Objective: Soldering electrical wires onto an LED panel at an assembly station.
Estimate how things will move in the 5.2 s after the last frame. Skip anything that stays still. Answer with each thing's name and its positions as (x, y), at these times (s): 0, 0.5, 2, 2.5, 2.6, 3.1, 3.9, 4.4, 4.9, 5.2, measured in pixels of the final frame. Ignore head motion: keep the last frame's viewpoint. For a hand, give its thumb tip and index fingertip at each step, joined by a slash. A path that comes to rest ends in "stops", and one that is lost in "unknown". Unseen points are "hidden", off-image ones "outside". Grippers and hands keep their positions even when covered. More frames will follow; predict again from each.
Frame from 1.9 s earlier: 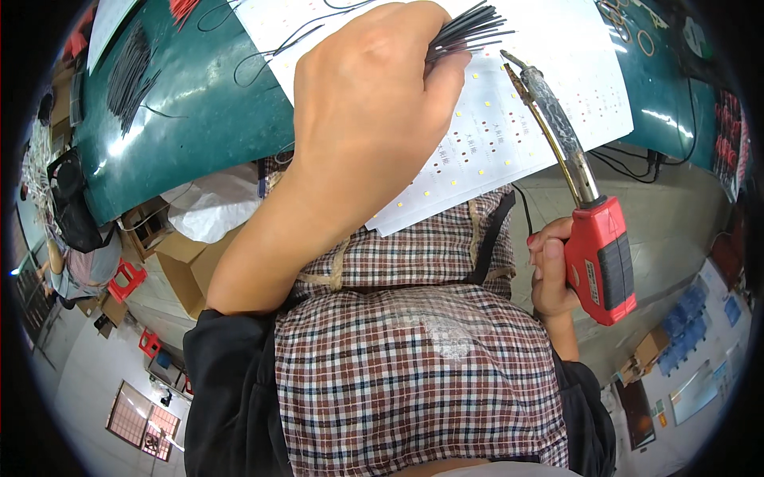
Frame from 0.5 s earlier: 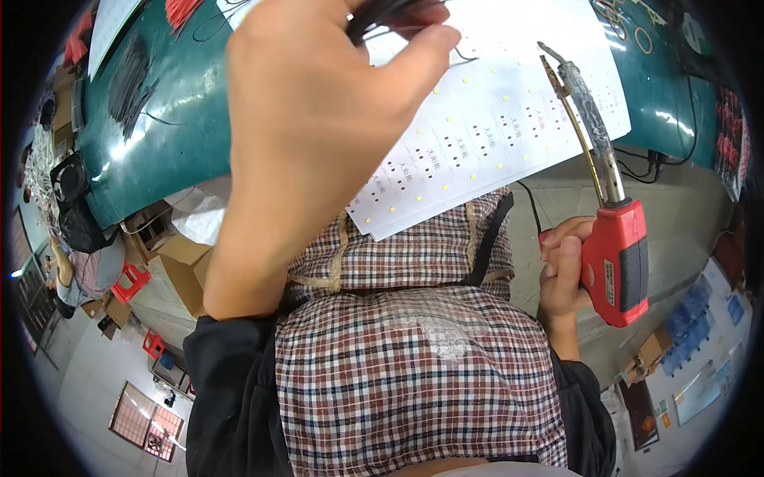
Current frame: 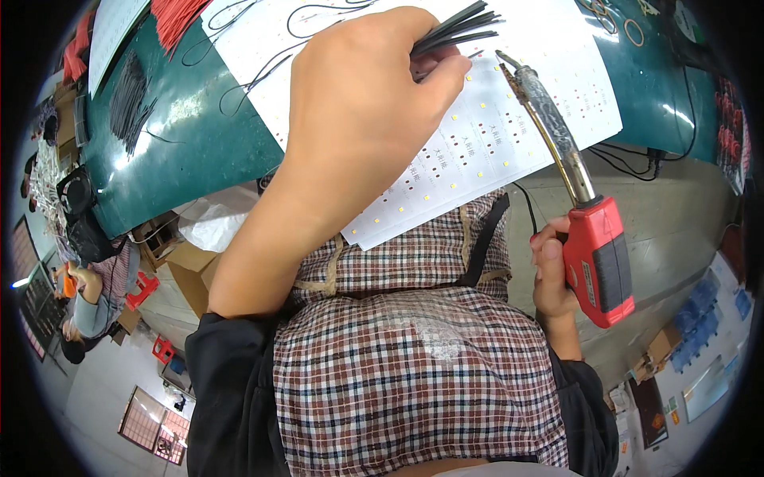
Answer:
red soldering gun: (593, 233) (584, 226) (597, 219) (613, 225) (618, 226) (626, 227) (601, 217) (623, 223) (625, 219) (619, 214)
bundle of short black wires: (444, 33) (444, 34) (476, 27) (476, 27) (468, 21) outside (489, 17) (493, 11) (529, 9) (526, 13)
left hand: (461, 66)/(432, 63) (452, 68)/(425, 65) (473, 53)/(444, 43) (473, 53)/(444, 43) (494, 57)/(467, 31) (534, 30)/(503, 18) (500, 49)/(463, 41) (508, 40)/(481, 29) (519, 34)/(494, 21) (511, 34)/(487, 23)
right hand: (541, 240)/(546, 226) (524, 238)/(529, 226) (548, 226)/(546, 227) (557, 229)/(557, 233) (561, 228)/(561, 230) (572, 227)/(568, 228) (556, 225)/(555, 225) (571, 225)/(570, 225) (572, 220)/(573, 212) (570, 218)/(574, 202)

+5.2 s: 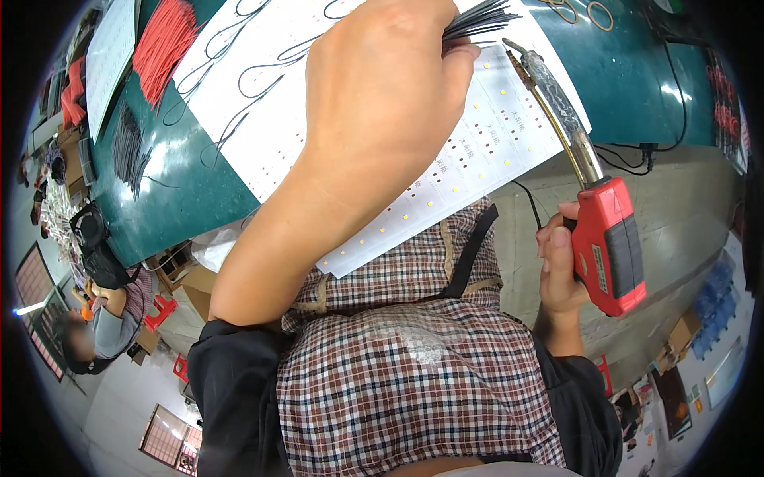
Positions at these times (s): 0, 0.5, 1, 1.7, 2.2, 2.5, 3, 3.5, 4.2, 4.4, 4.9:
red soldering gun: (605, 217) (601, 211) (616, 216) (638, 219) (618, 206) (614, 198) (629, 210) (625, 254) (509, 274) (508, 274) (529, 280)
bundle of short black wires: (468, 23) (487, 25) (502, 25) (489, 14) (480, 7) (495, 5) (507, 7) (388, 32) (307, 212) (310, 209) (317, 210)
left hand: (456, 48)/(429, 43) (462, 44)/(438, 46) (456, 41)/(439, 44) outside (497, 32)/(470, 30) (492, 29)/(462, 31) (541, 31)/(503, 19) (410, 36)/(384, 20) (327, 224)/(313, 224) stops
right hand: (552, 226)/(556, 208) (548, 222)/(548, 222) (558, 223)/(555, 226) (581, 222)/(580, 215) (568, 213)/(571, 200) (563, 210)/(565, 202) (574, 212)/(572, 214) (567, 257)/(571, 242) (468, 303)/(477, 284) (468, 301)/(479, 286) (479, 300)/(486, 286)

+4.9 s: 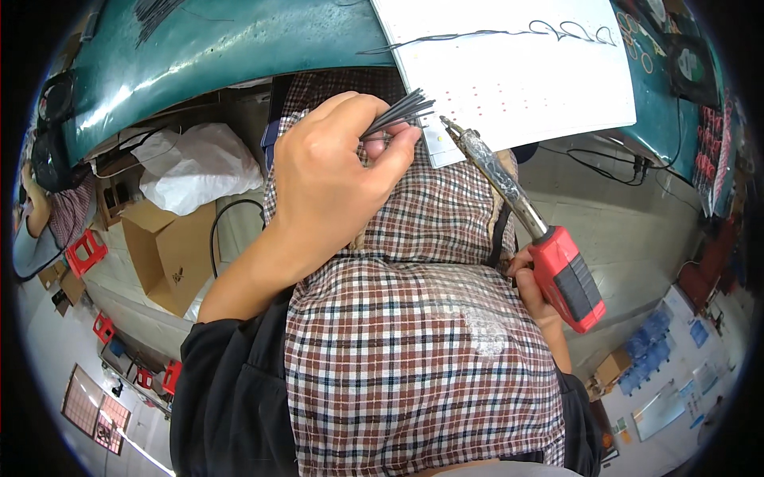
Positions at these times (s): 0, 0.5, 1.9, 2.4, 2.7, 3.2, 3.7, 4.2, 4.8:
red soldering gun: (557, 255) (576, 257) (557, 258) (558, 259) (567, 265) (582, 267) (581, 267) (567, 261) (579, 265)
bundle of short black wires: (395, 114) (349, 105) (427, 103) (432, 102) (434, 101) (424, 77) (461, 103) stops
left hand: (404, 133)/(386, 129) (421, 124)/(416, 104) (431, 129)/(417, 121) (436, 130)/(421, 122) (435, 132)/(419, 125) (432, 96)/(420, 75) (462, 121)/(446, 102) (454, 119)/(436, 113) (454, 120)/(435, 110)
right hand: (503, 272)/(514, 258) (523, 267)/(524, 258) (511, 275)/(522, 257) (510, 275)/(524, 260) (515, 274)/(527, 261) (528, 274)/(531, 264) (526, 274)/(530, 267) (514, 276)/(525, 259) (527, 273)/(534, 263)

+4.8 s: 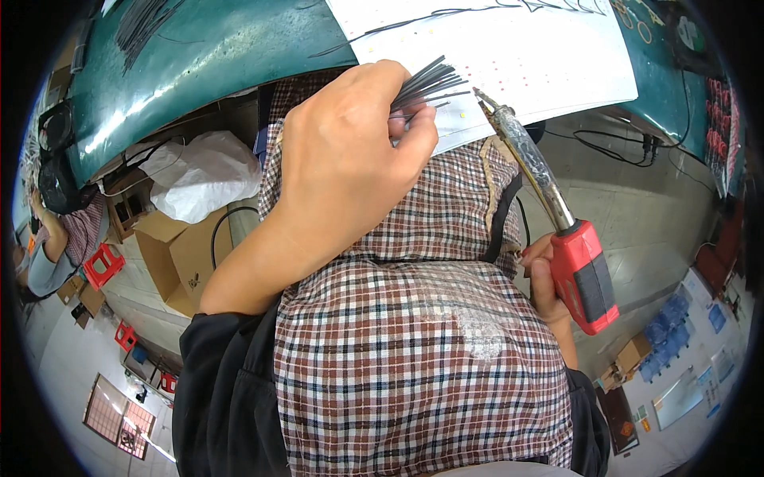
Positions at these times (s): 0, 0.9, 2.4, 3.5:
bundle of short black wires: (419, 87) (443, 76) (446, 79) (483, 77)
left hand: (418, 110)/(396, 102) (447, 97)/(434, 86) (443, 102)/(422, 94) (478, 97)/(454, 85)

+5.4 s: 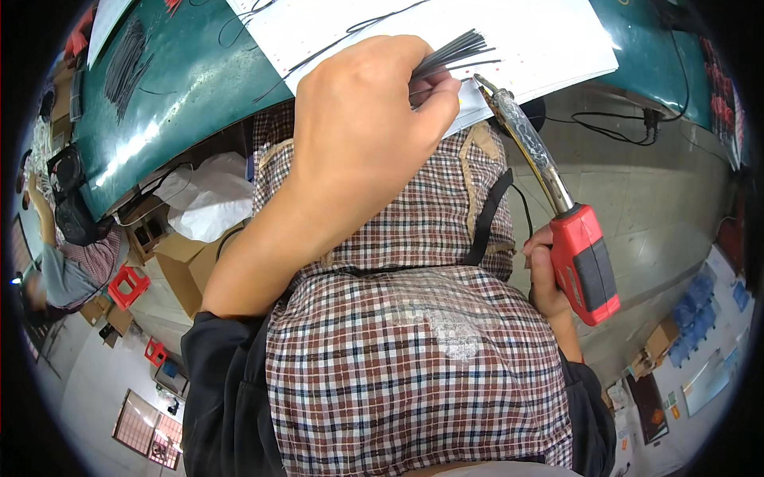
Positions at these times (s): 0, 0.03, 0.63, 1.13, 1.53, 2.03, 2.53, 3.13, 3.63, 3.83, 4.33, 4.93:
red soldering gun: (578, 237) (577, 237) (588, 242) (599, 239) (589, 231) (583, 230) (605, 236) (606, 234) (591, 227) (588, 229) (609, 231) (609, 225)
bundle of short black wires: (443, 57) (442, 57) (444, 59) (470, 46) (477, 54) (479, 56) (463, 52) (480, 27) (484, 38) (483, 38) (485, 28) (505, 25)
left hand: (446, 85)/(426, 72) (445, 85)/(425, 72) (445, 87)/(423, 73) (467, 73)/(437, 65) (467, 74)/(441, 63) (464, 78)/(440, 65) (449, 70)/(427, 54) (501, 48)/(471, 38) (486, 65)/(460, 50) (487, 65)/(460, 50) (494, 61)/(464, 57) (516, 51)/(487, 29)
right hand: (521, 250)/(528, 237) (520, 249)/(528, 236) (529, 251)/(532, 240) (543, 245)/(545, 238) (530, 242)/(532, 229) (525, 242)/(530, 231) (550, 240)/(553, 235) (552, 240)/(556, 223) (534, 236)/(538, 220) (536, 236)/(541, 224) (556, 232)/(557, 226) (558, 231)/(566, 206)

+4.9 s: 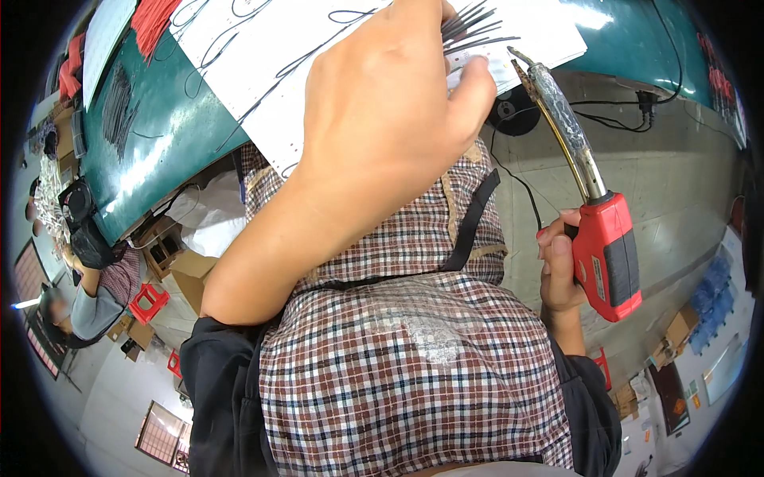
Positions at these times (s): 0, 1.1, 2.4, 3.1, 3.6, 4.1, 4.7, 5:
red soldering gun: (604, 229) (593, 226) (613, 231) (623, 228) (601, 219) (597, 214) (625, 221) (614, 214)
bundle of short black wires: (462, 29) (468, 34) (478, 34) outside (461, 17) (462, 18) (468, 2) outside
left hand: (477, 54)/(444, 36) (467, 59)/(438, 58) (464, 62)/(428, 60) outside (469, 45)/(444, 44) (464, 47)/(439, 47) (476, 22)/(437, 20) (488, 21)/(447, 18)
right hand: (549, 238)/(556, 210) (531, 235)/(536, 225) (554, 235)/(555, 235) (566, 229)/(569, 227) (543, 226)/(546, 220) (538, 225)/(543, 220) (568, 224)/(573, 208) (562, 218)/(566, 203)

